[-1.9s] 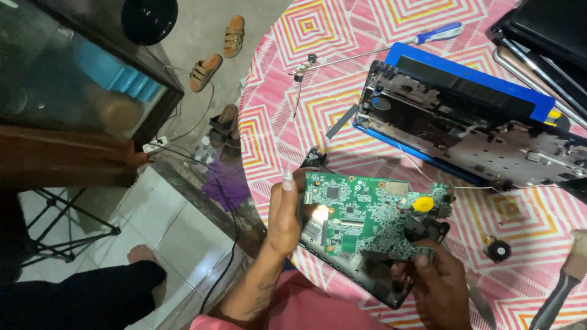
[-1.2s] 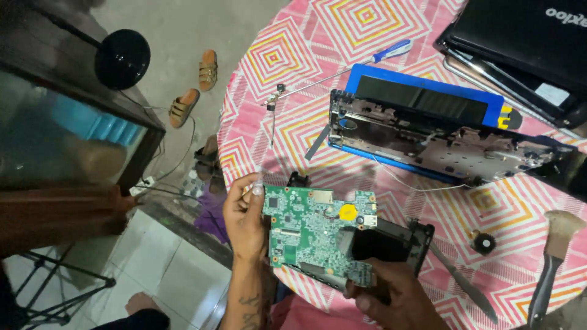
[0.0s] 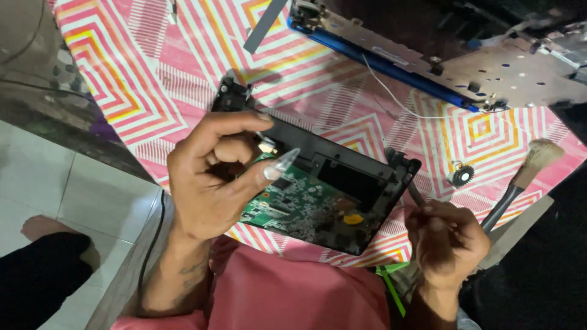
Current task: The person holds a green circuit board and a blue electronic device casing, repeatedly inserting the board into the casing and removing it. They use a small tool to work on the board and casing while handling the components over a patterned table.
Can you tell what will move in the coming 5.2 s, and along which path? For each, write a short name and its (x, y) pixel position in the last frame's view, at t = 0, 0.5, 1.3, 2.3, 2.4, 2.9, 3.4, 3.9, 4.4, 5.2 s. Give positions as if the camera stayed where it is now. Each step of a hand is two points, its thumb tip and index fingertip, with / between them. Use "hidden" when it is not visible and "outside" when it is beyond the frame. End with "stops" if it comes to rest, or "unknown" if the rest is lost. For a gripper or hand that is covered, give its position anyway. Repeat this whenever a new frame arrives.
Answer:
green circuit board: (298, 202) (280, 186) (330, 227) (359, 225) (354, 223) (342, 207) (340, 200) (346, 196) (350, 181) (345, 176)
left hand: (280, 160)/(264, 122) (287, 124)/(281, 100) (346, 155)/(355, 137) (294, 260)/(310, 220) (290, 270)/(305, 223) (284, 229)/(289, 222) (286, 219)/(289, 215) (293, 206)/(299, 195) (298, 184)/(306, 164) (280, 163)/(273, 130)
right hand: (434, 216)/(428, 215) (458, 205)/(454, 196) (381, 211)/(352, 187) (408, 276)/(418, 278) (398, 274)/(405, 272) (366, 251)/(377, 250) (363, 245)/(369, 239) (384, 244)/(394, 233) (391, 233)/(398, 227) (394, 233)/(398, 230)

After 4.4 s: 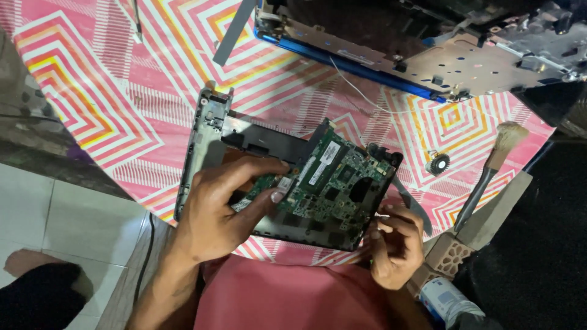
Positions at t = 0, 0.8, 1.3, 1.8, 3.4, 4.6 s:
green circuit board: (328, 183) (323, 180) (265, 244) (278, 279) (335, 192) (289, 178)
left hand: (279, 191)/(284, 171) (259, 173)/(248, 142) (258, 184)/(261, 156) (314, 226)/(316, 201) (57, 185)/(115, 166) (49, 195)/(115, 168)
right hand: (376, 228)/(382, 222) (379, 228)/(383, 225) (380, 210)/(370, 182) (317, 228)/(317, 219) (381, 203)/(374, 208) (340, 186)/(341, 198)

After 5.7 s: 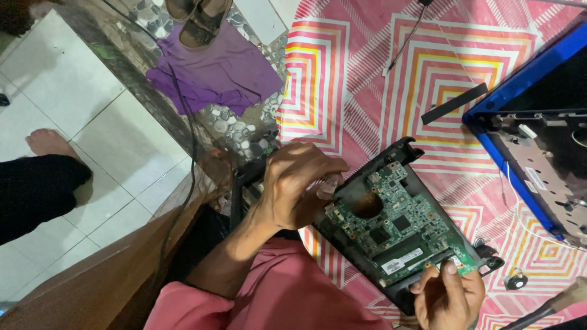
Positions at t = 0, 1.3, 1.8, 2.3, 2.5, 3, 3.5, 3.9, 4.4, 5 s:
green circuit board: (393, 231) (398, 231) (400, 236) (393, 229) (391, 224) (397, 221) (397, 222) (396, 218) (396, 213) (406, 217)
left hand: (324, 178)/(345, 170) (332, 190)/(349, 176) (334, 184)/(346, 170) (335, 192)/(351, 175) (352, 197)/(359, 178) (356, 195)/(359, 175) (363, 194)/(361, 171) (370, 193)/(366, 173) (372, 199)/(364, 174) (384, 201)/(376, 172)
right hand: (449, 264)/(443, 259) (455, 259)/(452, 255) (458, 274)/(453, 268) (450, 259)/(445, 254) (449, 251)/(439, 259) (451, 244)/(443, 248) (450, 246)/(439, 250) (450, 240)/(439, 245) (446, 233)/(433, 245) (462, 238)/(454, 225)

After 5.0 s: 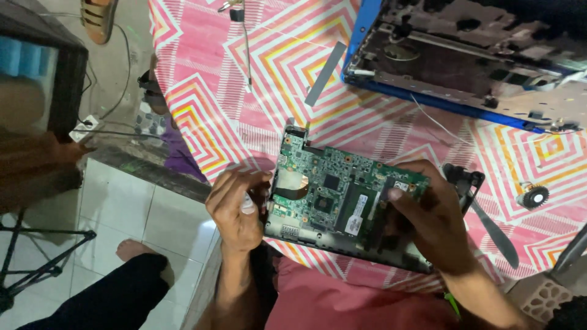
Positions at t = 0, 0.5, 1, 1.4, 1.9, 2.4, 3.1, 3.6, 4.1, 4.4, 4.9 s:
green circuit board: (339, 196) (346, 192) (346, 196) (347, 198) (352, 196) (365, 191) (374, 180) (356, 190) (358, 252) (359, 217) (361, 217)
left hand: (245, 209)/(272, 177) (232, 210)/(262, 184) (248, 214)/(271, 166) (246, 212)/(269, 165) (238, 219)/(269, 167) (225, 229)/(263, 178) (251, 223)/(255, 192) (329, 247)/(325, 225) (301, 258)/(307, 258) (265, 234)/(276, 198) (258, 231)/(277, 195)
right hand: (397, 192)/(392, 181) (400, 187)/(405, 171) (406, 195)/(411, 173) (408, 195)/(410, 173) (414, 197)/(414, 173) (430, 195)/(427, 173) (446, 196)/(448, 167) (377, 255)/(386, 203) (437, 241)/(418, 220) (411, 242)/(408, 228) (407, 251)/(405, 240)

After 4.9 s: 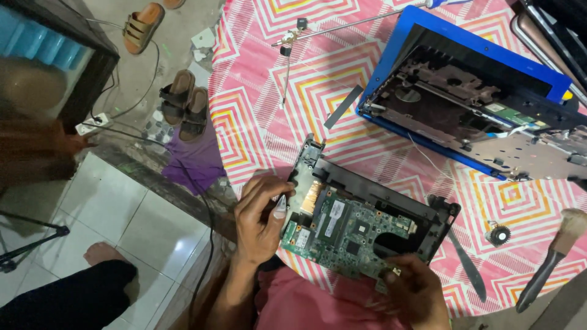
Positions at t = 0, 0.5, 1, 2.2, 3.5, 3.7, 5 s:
green circuit board: (350, 238) (345, 222) (353, 220) (370, 205) (349, 199) (352, 204) (409, 194)
black laptop bottom casing: (365, 218) (355, 212) (353, 214) (351, 216) (367, 230) stops
left hand: (279, 209)/(292, 190) (245, 218)/(275, 191) (233, 223)/(270, 192) (226, 233)/(265, 197) (363, 251)/(341, 269) (369, 253)/(340, 267) (352, 254)/(346, 226)
right hand: (389, 274)/(387, 265) (378, 257)/(376, 246) (385, 254)/(383, 243) (395, 248)/(398, 229) (451, 226)/(439, 219) (459, 226)/(450, 216) (470, 240)/(448, 225)

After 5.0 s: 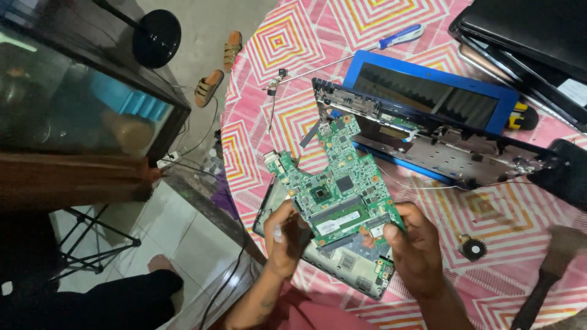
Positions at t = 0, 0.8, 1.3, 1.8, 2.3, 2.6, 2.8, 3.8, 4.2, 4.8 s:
green circuit board: (339, 191) (320, 193) (318, 193) (323, 192) (356, 197) (348, 210) (333, 210) (377, 212) (431, 249) (428, 229)
black laptop bottom casing: (330, 237) (330, 237) (330, 237) (330, 237) (330, 237) (330, 237) (339, 223) (340, 225) (329, 224) (328, 217)
left hand: (283, 232)/(300, 221) (302, 204)/(300, 220) (309, 203)/(296, 228) (310, 207)/(295, 230) (339, 227)/(319, 245) (267, 261)/(263, 230) (263, 249)/(244, 212) (247, 251)/(256, 217) (254, 250)/(257, 217) (254, 236)/(257, 210)
right hand: (386, 228)/(376, 219) (378, 239)/(359, 219) (376, 234)/(380, 220) (380, 225)/(372, 237) (402, 213)/(399, 197) (388, 215)/(391, 218) (369, 214)/(382, 233) (419, 234)/(418, 211) (478, 286)/(518, 256) (461, 266)/(515, 229)

